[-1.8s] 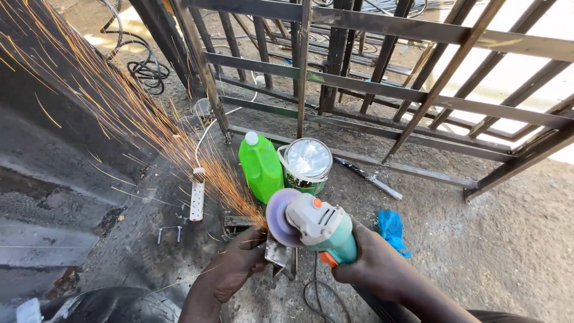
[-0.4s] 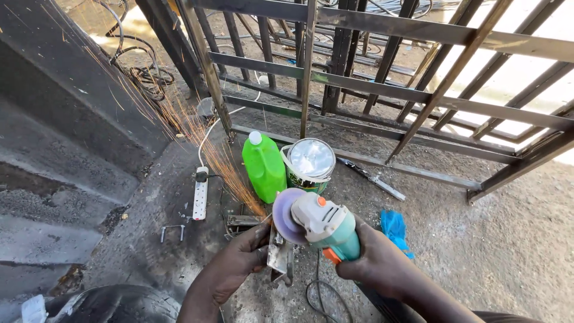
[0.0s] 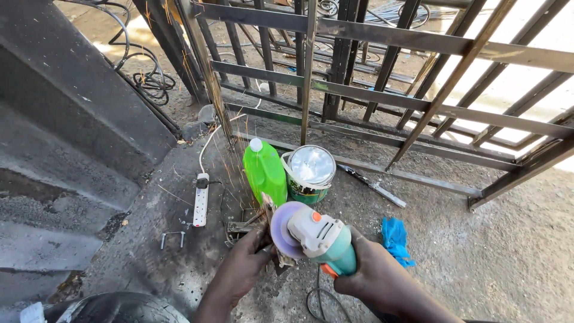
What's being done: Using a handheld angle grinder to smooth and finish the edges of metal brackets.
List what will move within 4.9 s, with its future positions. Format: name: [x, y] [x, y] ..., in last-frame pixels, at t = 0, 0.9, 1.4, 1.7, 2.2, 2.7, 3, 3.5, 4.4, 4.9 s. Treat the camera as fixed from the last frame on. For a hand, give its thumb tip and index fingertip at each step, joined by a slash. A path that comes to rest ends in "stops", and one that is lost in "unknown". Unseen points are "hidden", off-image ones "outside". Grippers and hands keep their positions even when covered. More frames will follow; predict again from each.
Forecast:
teal angle grinder: [326, 242] [322, 232] [328, 232] [333, 230] [334, 234] [339, 230] [337, 235] [336, 235] [335, 239] [338, 235]
steel bracket with handle: [274, 233] [271, 222] [274, 221] [278, 223] [275, 220] [287, 243] [277, 233] [280, 232] [285, 244] [283, 244]
left hand: [277, 247]/[281, 236] [276, 243]/[281, 218] [277, 243]/[281, 235] [279, 241]/[285, 222] [278, 248]/[285, 227] [285, 257]/[284, 222] [274, 256]/[284, 230] [276, 252]/[284, 226] [275, 257]/[281, 224] [279, 255]/[279, 225]
right hand: [338, 283]/[328, 244] [324, 268]/[325, 223] [334, 271]/[327, 224] [339, 270]/[330, 227] [341, 279]/[331, 245] [344, 272]/[330, 242] [344, 278]/[332, 250] [345, 278]/[333, 248] [343, 281]/[338, 258] [346, 273]/[338, 250]

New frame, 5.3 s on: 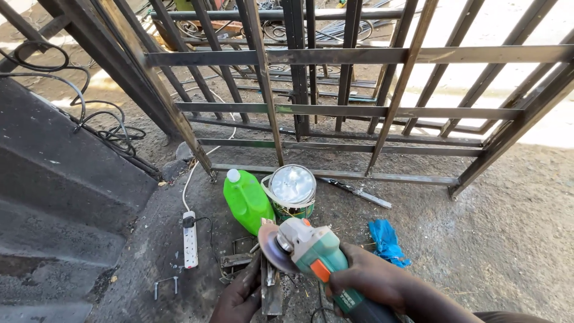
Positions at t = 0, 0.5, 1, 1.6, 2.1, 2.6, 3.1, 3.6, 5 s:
teal angle grinder: [317, 254] [327, 230] [326, 231] [325, 235] [327, 256] [316, 291] [336, 238] [327, 244] [313, 252]
steel bracket with handle: [271, 274] [271, 268] [261, 268] [271, 281] [261, 267] [246, 257] [217, 256] [235, 279] [271, 309]
left hand: [266, 288]/[262, 252] [271, 285]/[268, 250] [262, 289]/[262, 255] [270, 301]/[273, 263] [255, 290]/[258, 257] [244, 281]/[242, 246] [195, 266]/[211, 255] [213, 259]/[232, 259] [254, 263]/[278, 274]
right hand: [328, 291]/[319, 263] [331, 270]/[325, 237] [329, 272]/[326, 235] [328, 275]/[322, 241] [332, 299]/[332, 259] outside/[319, 289] [336, 280]/[332, 243] [333, 288]/[328, 252] [327, 296]/[315, 244]

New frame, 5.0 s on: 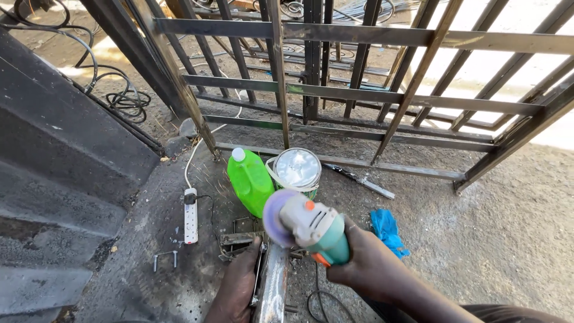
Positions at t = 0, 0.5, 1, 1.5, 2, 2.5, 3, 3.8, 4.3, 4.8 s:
teal angle grinder: [320, 231] [321, 224] [311, 236] [307, 277] [307, 256] [350, 198] [349, 195] [363, 190] [349, 196] [334, 208]
steel bracket with handle: [273, 283] [271, 281] [257, 279] [241, 250] [251, 275] [260, 274] [274, 289] [224, 203] [249, 241] [267, 252]
left hand: [259, 238]/[281, 250] [255, 234]/[279, 247] [238, 231]/[265, 240] [217, 227]/[244, 226] [225, 231]/[249, 228] [273, 243]/[264, 236] [266, 277]/[256, 280] [222, 237]/[225, 215] [229, 219]/[248, 234] [255, 229]/[259, 234]
right hand: [332, 274]/[322, 223] [329, 265]/[321, 220] [323, 279]/[316, 244] [306, 310]/[289, 269] [322, 296]/[313, 256] [347, 237]/[354, 203] [343, 236]/[349, 206] [350, 222]/[356, 202] [343, 237]/[349, 204] [335, 247]/[341, 216]

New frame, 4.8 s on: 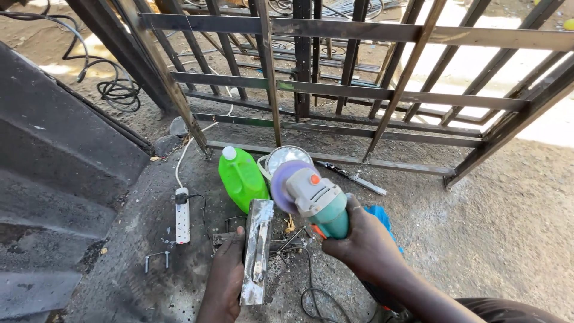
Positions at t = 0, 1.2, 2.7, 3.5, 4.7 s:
teal angle grinder: [324, 206] [299, 284] [320, 216] [368, 209] [370, 206]
steel bracket with handle: [257, 252] [224, 244] [224, 248] [254, 258] [287, 285]
left hand: [244, 229]/[249, 235] [207, 227]/[228, 233] [195, 228]/[205, 232] [259, 274]/[246, 270] [283, 245]/[284, 242]
right hand: [325, 246]/[330, 214] [320, 320]/[312, 287] [316, 260]/[321, 224] [360, 228]/[357, 225] [355, 229]/[349, 244]

